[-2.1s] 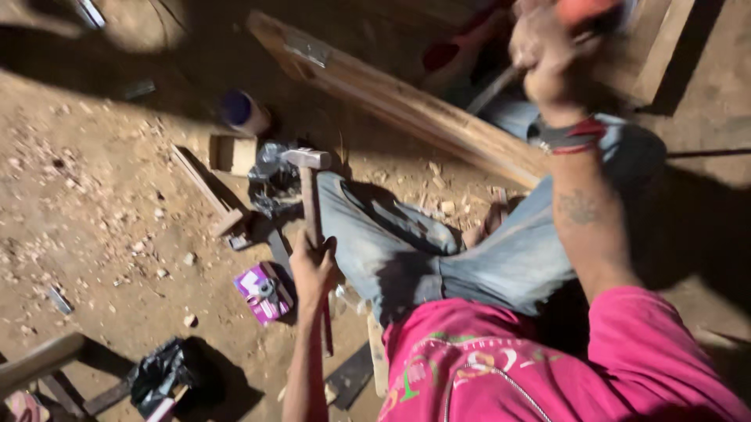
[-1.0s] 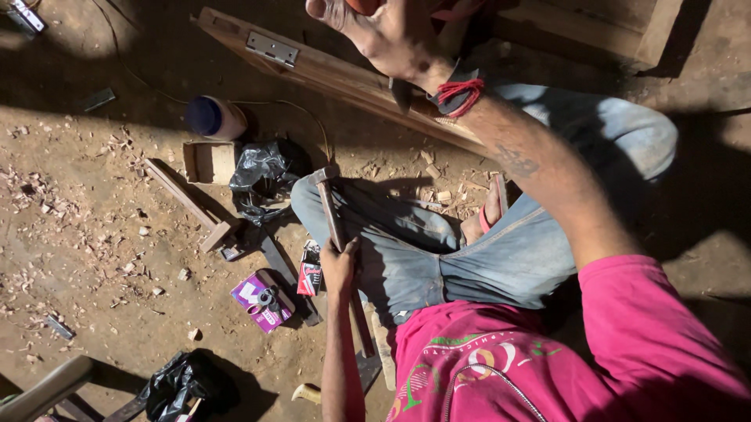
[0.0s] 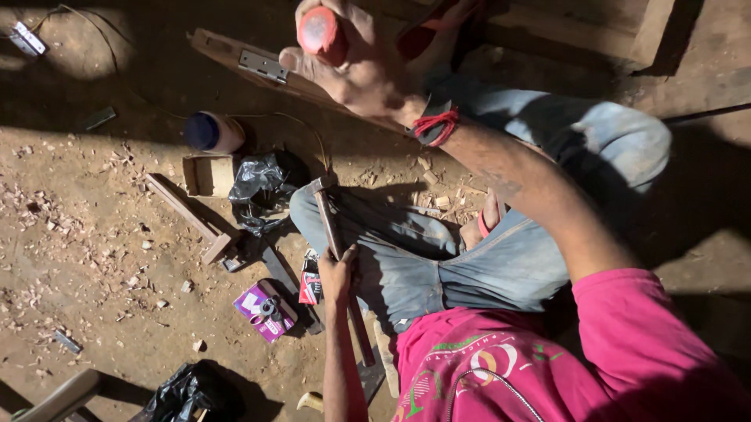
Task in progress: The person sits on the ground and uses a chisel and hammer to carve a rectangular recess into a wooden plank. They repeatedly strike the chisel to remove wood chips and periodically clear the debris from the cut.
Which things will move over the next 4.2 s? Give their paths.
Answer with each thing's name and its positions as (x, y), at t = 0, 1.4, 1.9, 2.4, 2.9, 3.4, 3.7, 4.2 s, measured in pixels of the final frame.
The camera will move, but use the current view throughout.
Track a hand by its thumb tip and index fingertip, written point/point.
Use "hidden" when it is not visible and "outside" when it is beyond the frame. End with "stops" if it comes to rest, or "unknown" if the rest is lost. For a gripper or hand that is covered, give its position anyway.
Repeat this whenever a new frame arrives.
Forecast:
wooden-handled hammer: (334, 243) (29, 136) (317, 119) (401, 220) (400, 191) (400, 187) (402, 209) (395, 215)
orange-handled chisel: (346, 61) (313, 41) hidden hidden hidden hidden (603, 44) (578, 89)
left hand: (354, 246)/(349, 254) (176, 229)/(139, 218) (334, 186)/(298, 162) (414, 241)/(400, 232) (411, 214)/(403, 207) (414, 209)/(403, 207) (416, 227)/(403, 224) (407, 232)/(396, 225)
right hand: (292, 57)/(310, 28) (255, 23)/(281, 21) (343, 132)/(359, 121) (441, 174)/(449, 162) (455, 120)/(462, 110) (559, 47)/(546, 33) (631, 40)/(604, 24) (534, 99)/(550, 65)

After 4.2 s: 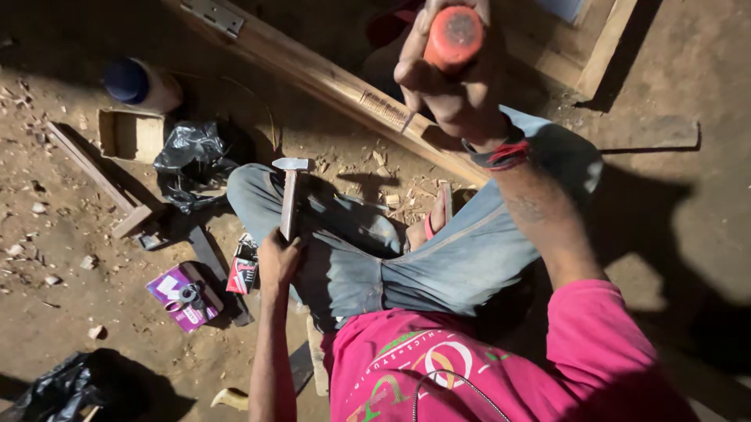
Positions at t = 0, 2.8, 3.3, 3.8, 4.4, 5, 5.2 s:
wooden-handled hammer: (289, 217) (285, 133) (239, 150) (270, 203) (263, 203) stops
orange-handled chisel: (440, 70) (378, 42) outside outside outside outside outside
left hand: (298, 237)/(289, 229) (216, 181)/(216, 159) (239, 190)/(222, 185) (284, 230)/(271, 223) (280, 226)/(269, 227) stops
right hand: (390, 72)/(413, 38) (333, 64)/(354, 42) outside outside outside outside outside

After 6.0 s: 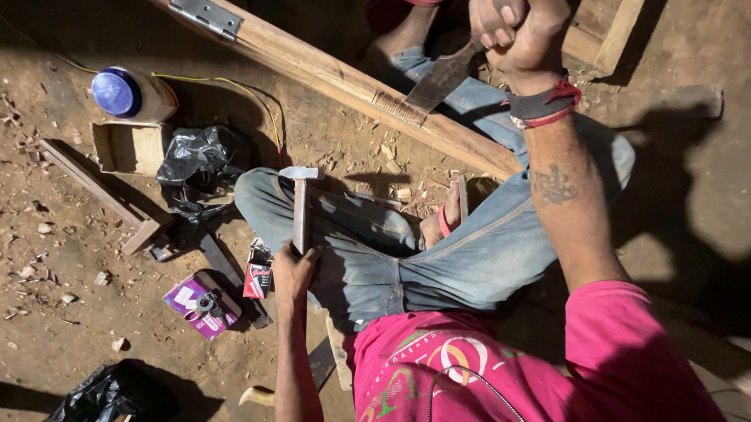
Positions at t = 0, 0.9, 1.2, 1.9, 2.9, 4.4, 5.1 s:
wooden-handled hammer: (300, 227) (299, 227) (297, 226) (391, 86) (280, 52) (269, 80) (269, 82)
orange-handled chisel: (474, 47) (473, 47) (469, 50) (464, 46) (439, 30) outside outside
left hand: (318, 247)/(310, 247) (317, 245)/(309, 247) (314, 245)/(301, 240) (325, 141)/(319, 86) (276, 130)/(250, 125) (280, 155)/(246, 154) (284, 155)/(253, 153)
right hand: outside/(521, 23) outside/(516, 20) outside/(491, 39) (424, 26)/(443, 22) outside outside outside

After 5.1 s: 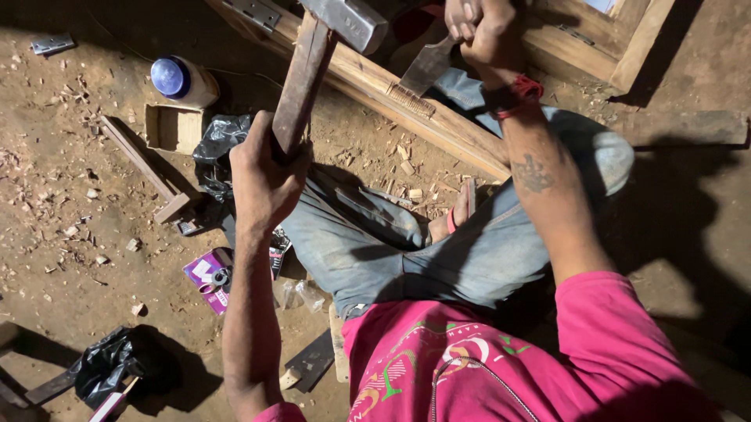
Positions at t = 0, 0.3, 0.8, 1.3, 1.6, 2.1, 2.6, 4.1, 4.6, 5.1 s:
wooden-handled hammer: (300, 89) (294, 72) (359, 51) (325, 32) (288, 33) (277, 60) (174, 8) (281, 206) (94, 110) (178, 119)
orange-handled chisel: (453, 38) (445, 38) (439, 35) (439, 26) (430, 19) (444, 27) (439, 20) hidden (275, 27) (295, 19)
left hand: (305, 145)/(283, 141) (302, 128)/(278, 118) (300, 72)/outside (279, 90)/(280, 37) (283, 85)/(265, 62) (279, 111)/(255, 106) (266, 38)/(240, 4) (299, 213)/(290, 210) (166, 130)/(156, 125) (201, 126)/(185, 115)
right hand: outside/(472, 9) outside/(460, 11) outside/(449, 8) outside outside outside outside unknown

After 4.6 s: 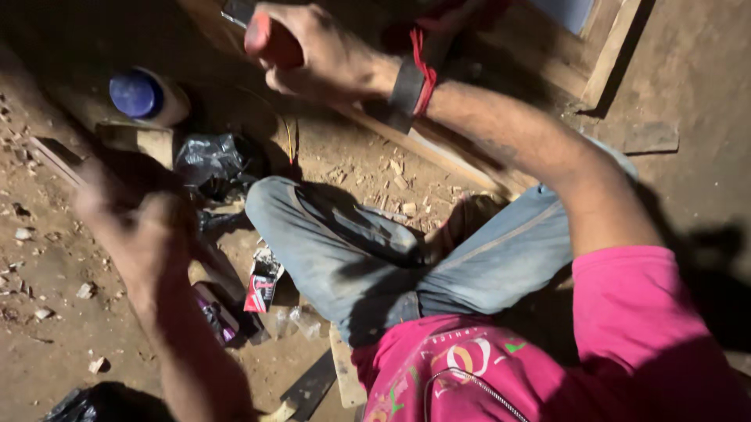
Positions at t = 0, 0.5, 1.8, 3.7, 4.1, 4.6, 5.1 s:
wooden-handled hammer: (100, 164) (187, 161) (142, 119) (192, 208) (198, 219) (156, 110) (245, 115)
orange-handled chisel: (299, 59) (321, 51) (320, 64) hidden (308, 65) (320, 67) (320, 71)
left hand: (188, 181)/(173, 175) (214, 166)/(195, 156) (223, 166)/(207, 156) (234, 224)/(214, 207) (235, 231)/(220, 229) (226, 158)/(197, 118) (234, 164)/(226, 131)
right hand: (275, 75)/(266, 49) (293, 64)/(283, 32) (298, 79)/(283, 44) unknown

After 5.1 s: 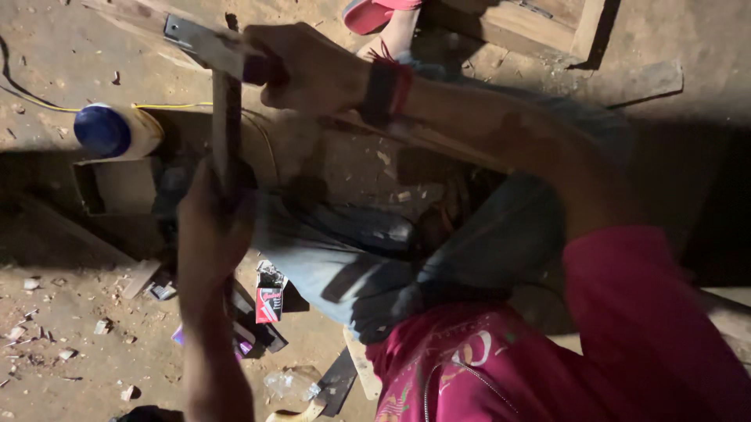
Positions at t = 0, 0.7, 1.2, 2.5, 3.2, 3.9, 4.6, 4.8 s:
wooden-handled hammer: (227, 135) (225, 141) (163, 155) (315, 237) (567, 161) (572, 165) (591, 162) (511, 125)
orange-handled chisel: (291, 77) (297, 72) (305, 72) (492, 134) (521, 177) (519, 177) (499, 160) (490, 158)
left hand: (226, 182)/(212, 153) (245, 193)/(234, 180) (227, 203)/(209, 172) (336, 247)/(317, 239) (594, 191)/(611, 169) (559, 192)/(577, 169) (592, 186)/(606, 164) (580, 177)/(589, 155)
right hand: (268, 91)/(253, 67) (280, 94)/(262, 63) (282, 98)/(280, 65) (583, 129)/(559, 144) (551, 154)/(539, 161) (553, 157)/(542, 162) (544, 157)/(534, 162) (543, 157)/(532, 160)

